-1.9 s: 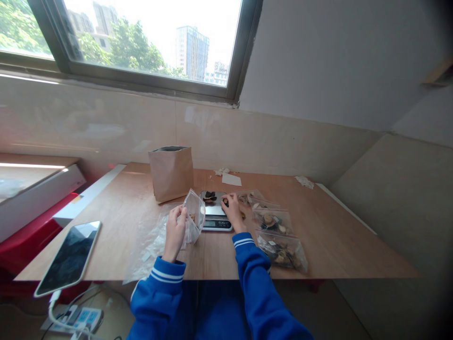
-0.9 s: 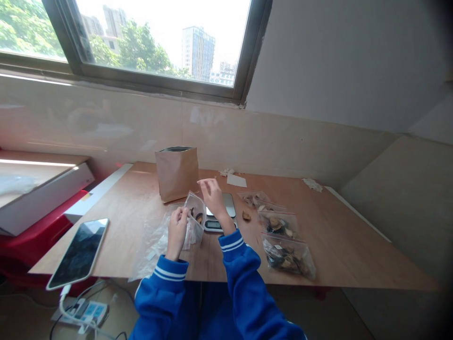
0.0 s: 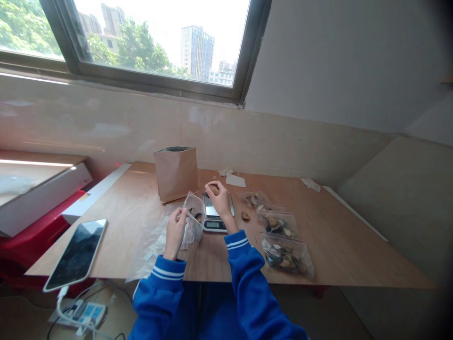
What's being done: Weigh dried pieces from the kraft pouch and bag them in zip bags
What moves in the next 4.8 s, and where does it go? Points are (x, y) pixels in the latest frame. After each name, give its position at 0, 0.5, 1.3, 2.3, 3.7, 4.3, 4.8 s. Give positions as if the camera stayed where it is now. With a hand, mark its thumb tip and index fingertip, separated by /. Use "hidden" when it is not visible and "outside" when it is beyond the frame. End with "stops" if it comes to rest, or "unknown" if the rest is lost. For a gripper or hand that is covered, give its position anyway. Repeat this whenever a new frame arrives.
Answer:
clear zip bag with red seal: (193, 218) (191, 219) (200, 211) (216, 229) stops
small pile of dark dried pieces: (214, 190) (191, 207) hidden hidden hidden hidden hidden
left hand: (188, 209)/(189, 216) (187, 209)/(188, 216) (192, 209)/(194, 212) (195, 214)/(199, 212) (195, 216)/(194, 217) (199, 219)/(199, 218) (200, 220)/(200, 219)
right hand: (207, 187)/(208, 188) (191, 199)/(193, 193) (205, 223)/(208, 209) (242, 217)/(235, 215) (248, 218)/(243, 219) stops

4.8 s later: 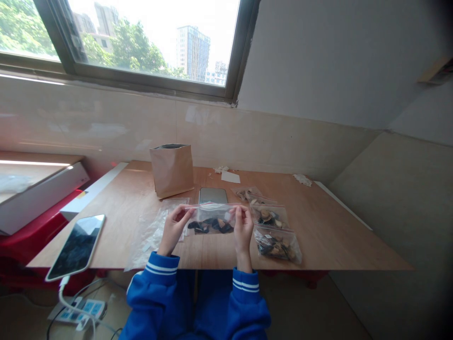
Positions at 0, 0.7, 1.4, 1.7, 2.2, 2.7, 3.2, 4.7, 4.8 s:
clear zip bag with red seal: (211, 220) (205, 219) (208, 219) (209, 218) (208, 219) (207, 219) (206, 221) (203, 223) (202, 223)
left hand: (194, 211)/(195, 211) (189, 207)/(190, 208) (194, 209)/(195, 209) (198, 211)/(200, 211) (198, 210)/(199, 210) (198, 211)/(200, 210) (203, 213)/(203, 213) stops
right hand: (239, 207)/(235, 209) (226, 209)/(223, 208) (228, 208)/(226, 209) (230, 207)/(227, 208) (224, 209)/(223, 209) (219, 213)/(218, 215) (219, 211)/(217, 213) (210, 213)/(209, 214) (211, 213)/(210, 216)

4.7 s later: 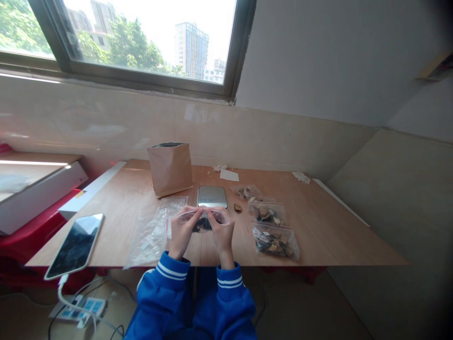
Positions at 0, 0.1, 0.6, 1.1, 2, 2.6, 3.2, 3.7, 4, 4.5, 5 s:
clear zip bag with red seal: (201, 221) (201, 221) (202, 222) (199, 218) (242, 192) stops
kraft pouch with red label: (171, 169) (171, 169) (171, 169) (171, 169) (171, 169) (171, 169) (172, 168) (174, 176) (180, 191) stops
tan dried slice with dark rim: (238, 208) (238, 208) (238, 208) (237, 206) (236, 203) (213, 193) stops
filled zip bag with small white label: (275, 242) (275, 242) (275, 242) (275, 242) (275, 242) (275, 242) (284, 238) (285, 231) stops
left hand: (203, 211)/(202, 212) (203, 211)/(201, 213) (188, 203)/(197, 214) (177, 199)/(192, 206) (169, 200)/(178, 208) (158, 199)/(168, 205) (173, 150)/(172, 141) (175, 169)/(173, 168) (171, 189)/(174, 185) (180, 203)/(182, 195) (179, 201)/(181, 194)
right hand: (208, 211)/(207, 212) (209, 210)/(208, 214) (233, 206)/(217, 215) (227, 191)/(216, 203) (239, 206)/(231, 202) (235, 199)/(232, 190) (256, 223)/(255, 210) (245, 207)/(242, 198) (181, 212)/(177, 197) unknown

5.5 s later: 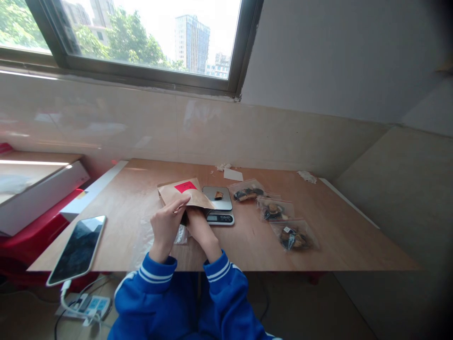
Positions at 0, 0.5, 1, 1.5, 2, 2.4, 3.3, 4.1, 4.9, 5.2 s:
handful of dark dried pieces: hidden (192, 214) (196, 214) (196, 214) (196, 212) (197, 213) (220, 200) stops
left hand: (183, 205)/(185, 197) (188, 205)/(189, 198) (189, 206)/(190, 199) (189, 204)/(191, 197) (189, 201)/(190, 194) (189, 200)/(191, 193) (185, 185)/(184, 181) (186, 189)/(186, 184) (186, 191)/(186, 186) (187, 194)/(186, 189)
right hand: (184, 214)/(177, 200) (191, 210)/(186, 197) (196, 209)/(190, 198) (194, 213)/(189, 199) (197, 212)/(186, 213) (201, 210)/(189, 209) (224, 198)/(219, 194) (235, 193)/(230, 188) (229, 189)/(226, 190) (228, 198)/(220, 196)

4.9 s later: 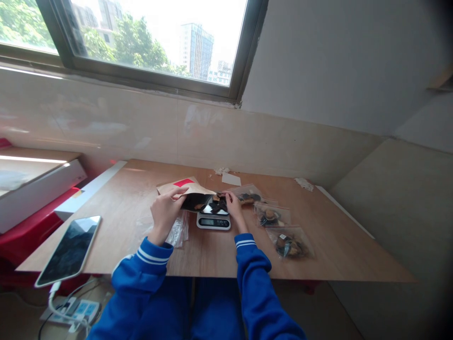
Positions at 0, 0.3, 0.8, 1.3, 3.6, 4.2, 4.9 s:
kraft pouch with red label: (185, 193) (185, 194) (185, 197) (183, 194) (178, 201) stops
brown dried slice: hidden hidden hidden hidden hidden (216, 216) (205, 207)
left hand: (184, 194)/(184, 188) (184, 197)/(184, 191) (183, 202)/(184, 195) (176, 196)/(175, 190) (174, 215)/(175, 208) (165, 210)/(168, 203) (163, 210)/(167, 204)
right hand: (227, 193)/(223, 194) (225, 202)/(218, 200) (197, 221)/(185, 219) (222, 199)/(224, 197) (177, 211)/(174, 202) (218, 212)/(217, 215) (193, 231)/(183, 231)

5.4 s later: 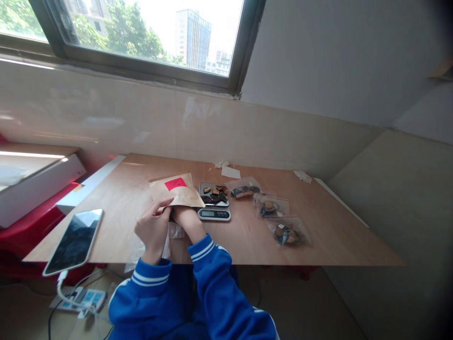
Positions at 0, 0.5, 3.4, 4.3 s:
right hand: (169, 202)/(164, 196) (168, 205)/(165, 199) (171, 203)/(168, 190) (188, 212)/(182, 213)

